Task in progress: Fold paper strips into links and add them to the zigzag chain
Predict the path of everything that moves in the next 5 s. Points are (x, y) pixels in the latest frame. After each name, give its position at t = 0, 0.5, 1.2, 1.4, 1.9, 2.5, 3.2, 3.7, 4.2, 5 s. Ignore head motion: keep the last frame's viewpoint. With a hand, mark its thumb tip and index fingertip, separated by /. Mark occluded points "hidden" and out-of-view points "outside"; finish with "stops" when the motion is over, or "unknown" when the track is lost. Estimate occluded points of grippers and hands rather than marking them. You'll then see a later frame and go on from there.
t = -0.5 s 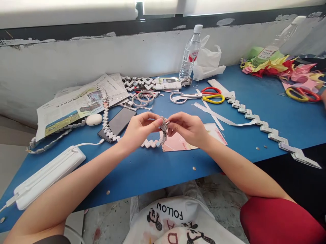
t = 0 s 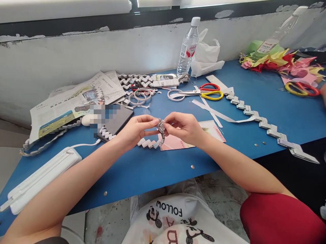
long newspaper zigzag chain: (111, 137) (112, 140) (114, 146) (116, 147) (114, 146) (116, 147) (118, 149) (117, 150) (118, 151) (114, 151)
left hand: (162, 122)/(159, 125) (165, 123)/(160, 126) (162, 121)/(160, 124) (162, 122)/(162, 120) (164, 126)/(157, 121) (162, 127)/(157, 123) (170, 133)/(170, 135) (173, 139)/(169, 143) (172, 139)/(167, 141) (175, 144)/(167, 145)
right hand: (164, 126)/(166, 128) (166, 128)/(167, 132) (160, 127)/(163, 127) (161, 123)/(166, 122) (165, 127)/(162, 123) (164, 125)/(162, 125) (164, 130)/(164, 128) (168, 132)/(165, 130) (169, 132)/(166, 134) (174, 139)/(173, 143)

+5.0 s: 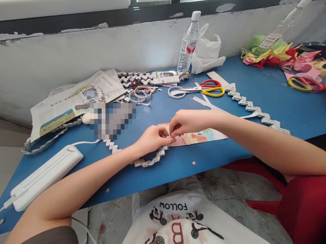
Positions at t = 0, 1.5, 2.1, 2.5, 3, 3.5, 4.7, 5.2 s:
long newspaper zigzag chain: (115, 148) (111, 149) (107, 147) (107, 146) (109, 138) stops
left hand: (176, 140)/(169, 142) (177, 139)/(167, 140) (173, 135)/(171, 137) (168, 132)/(162, 131) (150, 118)/(148, 112) (126, 123)/(117, 121) (107, 88)/(113, 94) (106, 87)/(112, 95)
right hand: (175, 136)/(175, 140) (170, 135)/(173, 136) (167, 130)/(175, 132) (168, 121)/(178, 125) (171, 112)/(171, 114) (171, 117)/(171, 119) (96, 138)/(112, 133) unknown

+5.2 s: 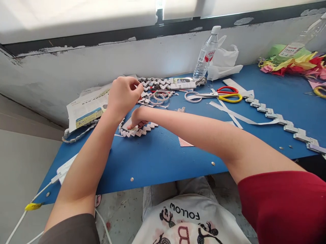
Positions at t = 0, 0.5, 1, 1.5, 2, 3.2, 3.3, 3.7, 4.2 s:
pink printed paper sheet: (187, 144) (187, 144) (187, 144) (216, 131) (204, 136) (189, 136) (189, 136) (191, 136) (191, 140)
left hand: (140, 87)/(143, 94) (143, 88)/(144, 94) (187, 140)/(184, 142) (191, 133)/(193, 128) (182, 128)/(184, 125) (180, 137)/(180, 129) (180, 137)/(179, 128) (180, 134)/(177, 129) (178, 132)/(179, 129)

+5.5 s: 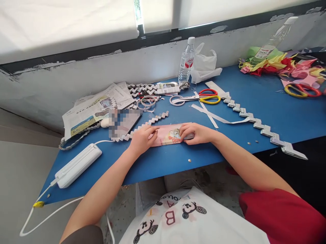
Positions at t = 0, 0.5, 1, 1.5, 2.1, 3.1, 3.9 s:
pink printed paper sheet: (171, 135) (172, 139) (171, 140) stops
left hand: (156, 133)/(160, 130) (158, 134)/(160, 131) (151, 134)/(159, 135) (149, 136)/(152, 140) (155, 134)/(154, 135) (160, 136)/(156, 139) (151, 137)/(152, 139)
right hand: (185, 140)/(182, 144) (180, 127)/(178, 125) (183, 125)/(178, 127) (184, 129)/(183, 131) (179, 128)/(180, 130) (173, 131)/(176, 134) (178, 131)/(179, 132)

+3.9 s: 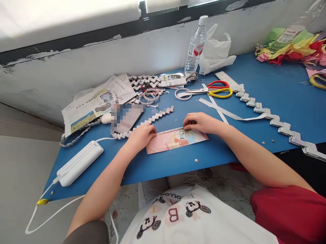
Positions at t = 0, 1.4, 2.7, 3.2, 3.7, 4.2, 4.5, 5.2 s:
left hand: (154, 134)/(155, 136) (154, 134)/(157, 135) (158, 135)/(160, 135) (154, 138)/(160, 141) (155, 138)/(158, 142) (153, 140)/(157, 144) (155, 139)/(159, 141) (157, 141)/(160, 144)
right hand: (184, 128)/(185, 129) (185, 127)/(184, 128) (186, 130)/(184, 133) (183, 130)/(182, 131) (186, 133)/(184, 135) (188, 135)/(185, 138) stops

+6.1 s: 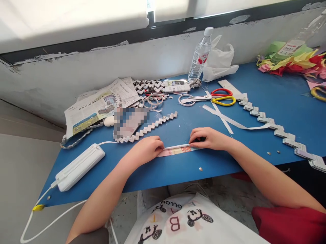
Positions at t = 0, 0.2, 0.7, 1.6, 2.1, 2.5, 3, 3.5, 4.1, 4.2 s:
left hand: (160, 149)/(162, 152) (162, 149)/(162, 150) (160, 135)/(152, 123) (151, 129)/(132, 120) (151, 128)/(132, 120) (152, 127)/(133, 118) (170, 147)/(173, 143) (165, 146)/(169, 146) stops

